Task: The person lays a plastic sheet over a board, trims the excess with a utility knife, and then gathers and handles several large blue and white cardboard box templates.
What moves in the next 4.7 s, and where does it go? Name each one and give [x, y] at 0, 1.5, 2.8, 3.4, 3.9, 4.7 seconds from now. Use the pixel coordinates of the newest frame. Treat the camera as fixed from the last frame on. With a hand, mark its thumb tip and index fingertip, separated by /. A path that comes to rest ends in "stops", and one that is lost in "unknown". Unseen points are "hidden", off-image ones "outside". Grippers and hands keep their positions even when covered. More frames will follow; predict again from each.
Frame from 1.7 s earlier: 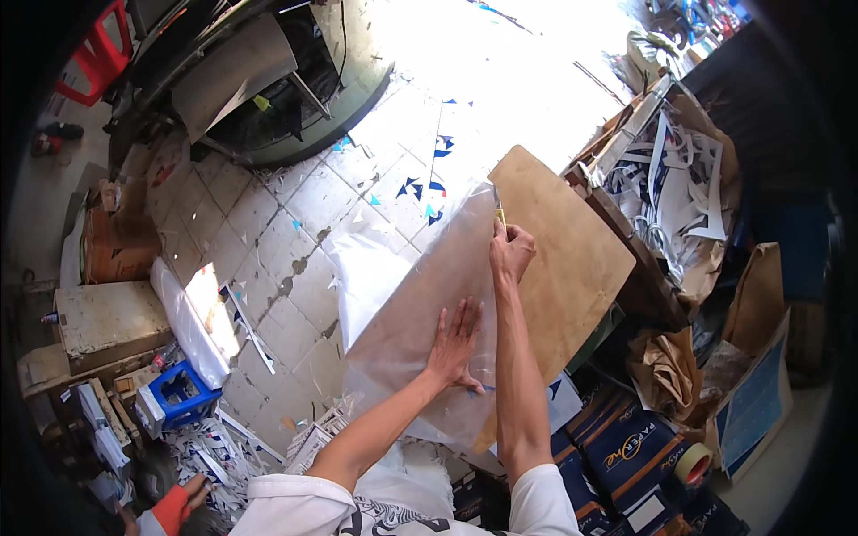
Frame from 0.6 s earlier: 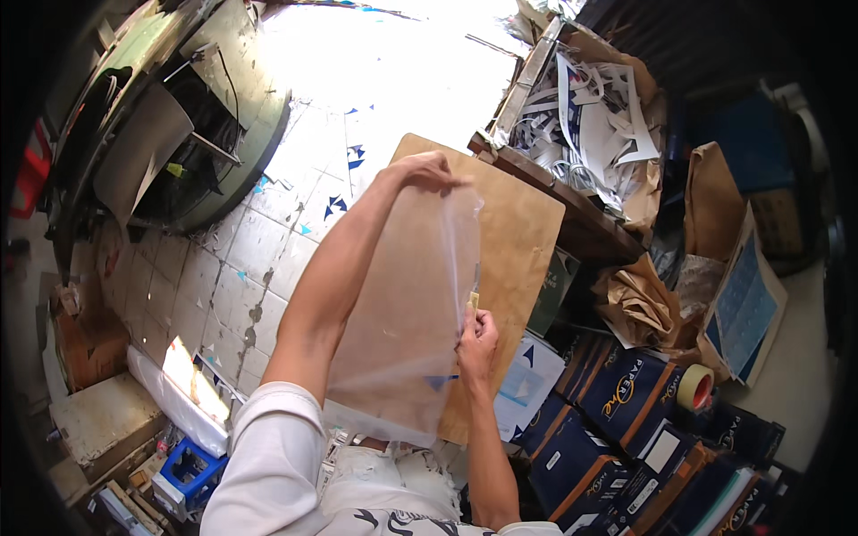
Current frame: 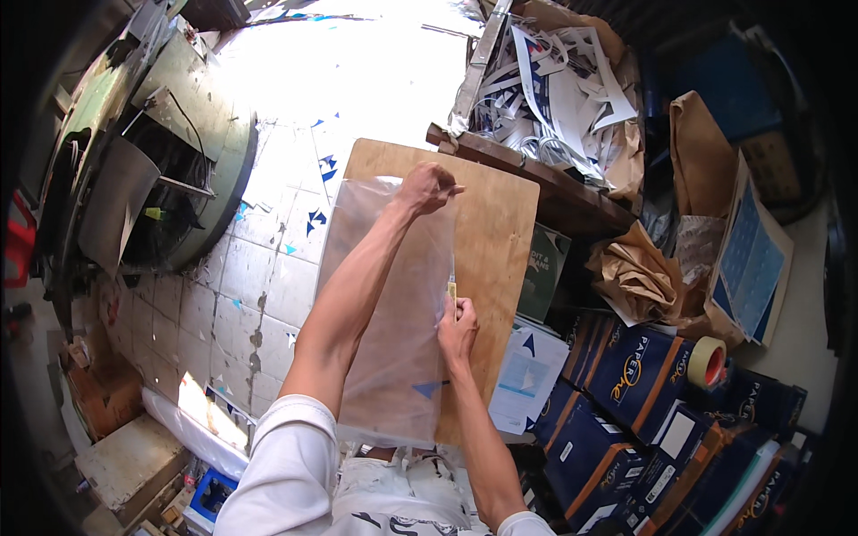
yellow utility knife: [452, 291] [534, 195] [507, 425] [507, 425] [507, 425] hidden
large clear plastic sheet: [398, 322] [383, 295] [316, 337] [309, 405] [294, 427] outside
clear plastic offcut: hidden hidden [413, 372] [576, 344] [579, 336] [534, 360]
left hand: [460, 193]/[453, 192] [458, 253]/[449, 220] [163, 322]/[179, 334] [274, 410]/[259, 405] [240, 465]/[243, 465] outside
right hand: [449, 296]/[448, 307] [525, 203]/[519, 225] [493, 335]/[497, 348] [543, 394]/[576, 343] [665, 364]/[657, 356] [567, 365]/[593, 357]

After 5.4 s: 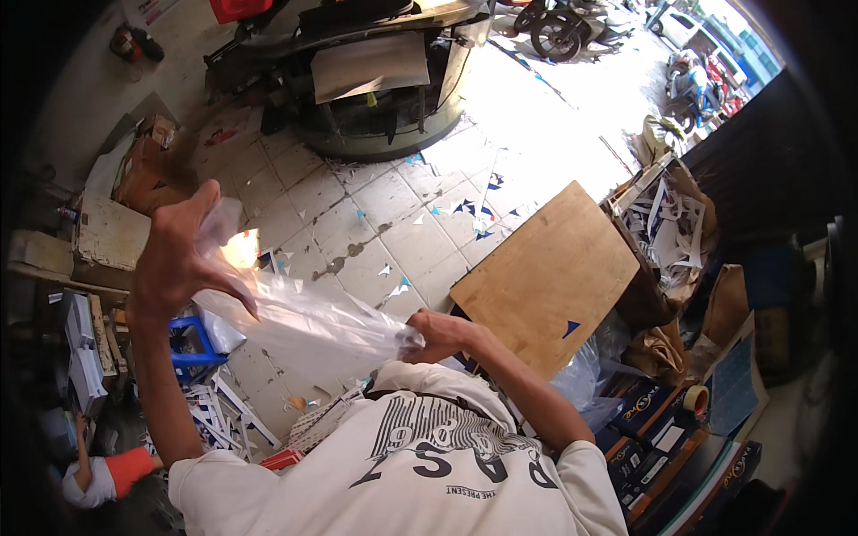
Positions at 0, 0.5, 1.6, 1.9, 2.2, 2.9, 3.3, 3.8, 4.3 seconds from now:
large clear plastic sheet: [315, 322] [325, 188] [519, 79] [559, 88] [588, 97] [610, 207] [597, 235] [610, 295] [591, 296]
left hand: [253, 298]/[214, 218] [132, 58]/[132, 52] outside outside unknown
right hand: [409, 360]/[415, 344] [518, 223]/[518, 214] [777, 365]/[778, 383] [687, 426]/[676, 446] [645, 412]/[632, 424] outside outside [584, 515]/[575, 515] [574, 467]/[576, 476]

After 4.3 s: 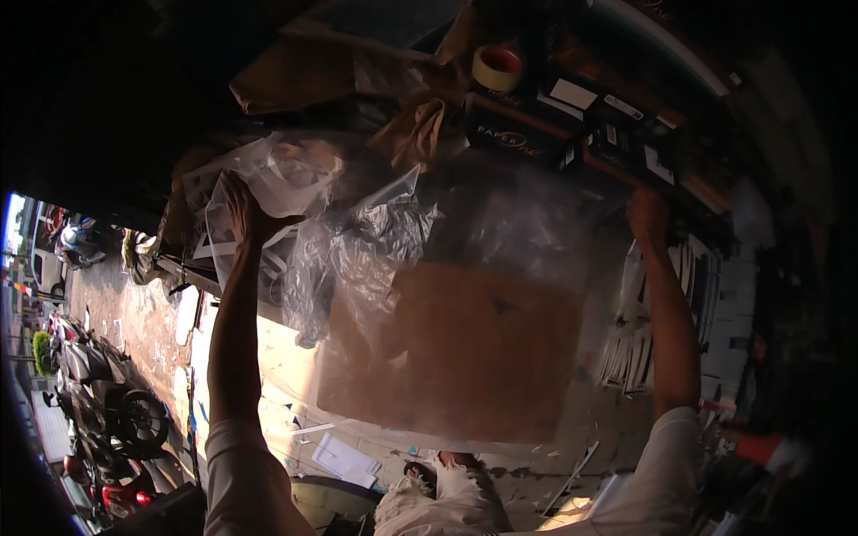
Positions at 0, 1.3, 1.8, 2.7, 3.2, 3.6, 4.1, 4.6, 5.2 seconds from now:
large clear plastic sheet: [436, 295] [463, 317] [453, 311] stops
stack of blue and white box templates: hidden hidden [750, 335] [750, 335] [750, 335] [750, 335] [752, 323] [754, 323] [761, 304]
left hand: [298, 218]/[232, 169] [374, 328]/[343, 308] [473, 491]/[485, 457] [584, 508]/[578, 502] [656, 471]/[643, 460] [702, 311]/[700, 286] [678, 200]/[673, 161] [699, 171]/[694, 137] [711, 197]/[707, 166]
right hand: [634, 202]/[638, 192] [521, 335]/[552, 323] [555, 449]/[570, 444] [657, 466]/[648, 465] [726, 426]/[714, 428] [714, 408]/[710, 418] [731, 397]/[728, 412] [733, 414]/[722, 427] [742, 371]/[742, 381]

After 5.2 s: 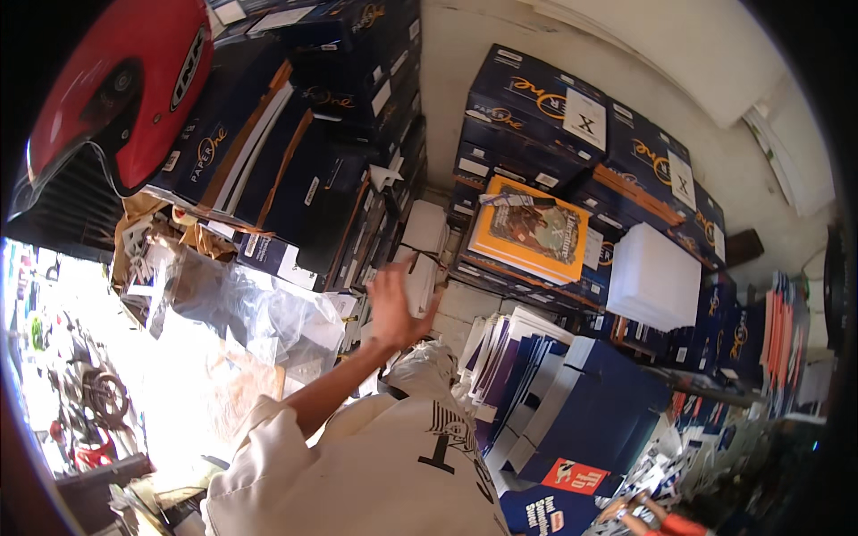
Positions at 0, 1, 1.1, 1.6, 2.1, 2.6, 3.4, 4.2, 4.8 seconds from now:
stack of blue and white box templates: [590, 435] [589, 451] [589, 454] [588, 447] [584, 456] [557, 437] [552, 418] [527, 424] [537, 428]
left hand: [437, 296]/[416, 256] [606, 350]/[593, 338] [605, 348]/[590, 338] [610, 343]/[598, 325] [610, 349]/[593, 333] [638, 330]/[620, 303] [620, 294]/[610, 305] [557, 282]/[547, 277] [502, 351]/[524, 367]
right hand: [550, 501]/[562, 507] [510, 529]/[499, 526] [510, 529]/[498, 527] [520, 521]/[508, 520] outside/[521, 529] [491, 509]/[467, 501] [459, 507]/[467, 496] [472, 512]/[461, 505] [428, 461]/[448, 466]

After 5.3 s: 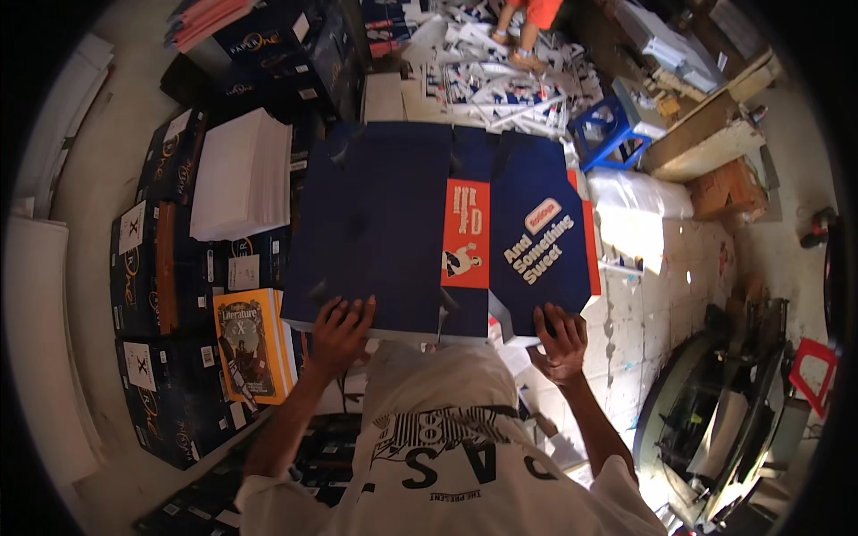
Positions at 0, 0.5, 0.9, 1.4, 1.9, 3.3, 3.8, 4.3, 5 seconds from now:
stack of blue and white box templates: [440, 241] [484, 159] [497, 180] [455, 160] [446, 173] [462, 163] [469, 152] [491, 176] [454, 170]
left hand: [360, 324]/[368, 299] [295, 156]/[326, 90] [287, 210]/[326, 152] [358, 204]/[348, 132] [355, 203]/[358, 129] [363, 162]/[371, 93] [385, 183]/[381, 90] [382, 199]/[369, 103] [365, 213]/[352, 115]
right hand: [534, 343]/[541, 311] [638, 227]/[632, 174] [648, 248]/[633, 190] [567, 221]/[545, 194] [537, 258]/[525, 230] [611, 326]/[629, 304] unknown

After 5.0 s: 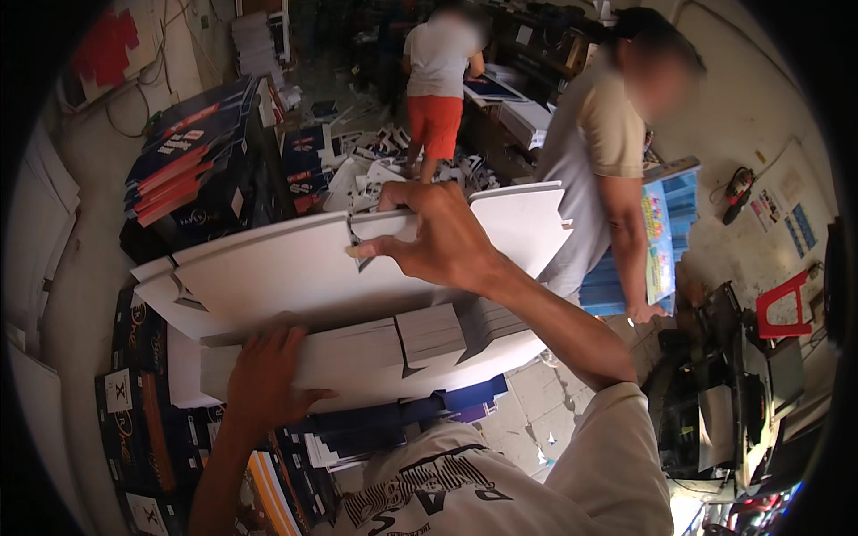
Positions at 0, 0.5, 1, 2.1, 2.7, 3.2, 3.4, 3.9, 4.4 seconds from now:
stack of blue and white box templates: [382, 359] [398, 356] [395, 371] [391, 351] [376, 341] [465, 507] [527, 515] [658, 509] [671, 525]
left hand: [327, 402]/[301, 331] [323, 402]/[285, 339] [233, 411]/[198, 384] [304, 407]/[268, 375] [286, 398]/[252, 392] outside outside [703, 475]/[693, 477] [705, 521]/[700, 517]
right hand: [372, 253]/[394, 227] [545, 365]/[535, 252] [539, 360]/[546, 294] [551, 348]/[561, 322] [493, 318]/[498, 287] [418, 410]/[372, 382] [446, 456]/[387, 444] [608, 505]/[559, 530] [632, 525]/[611, 532]

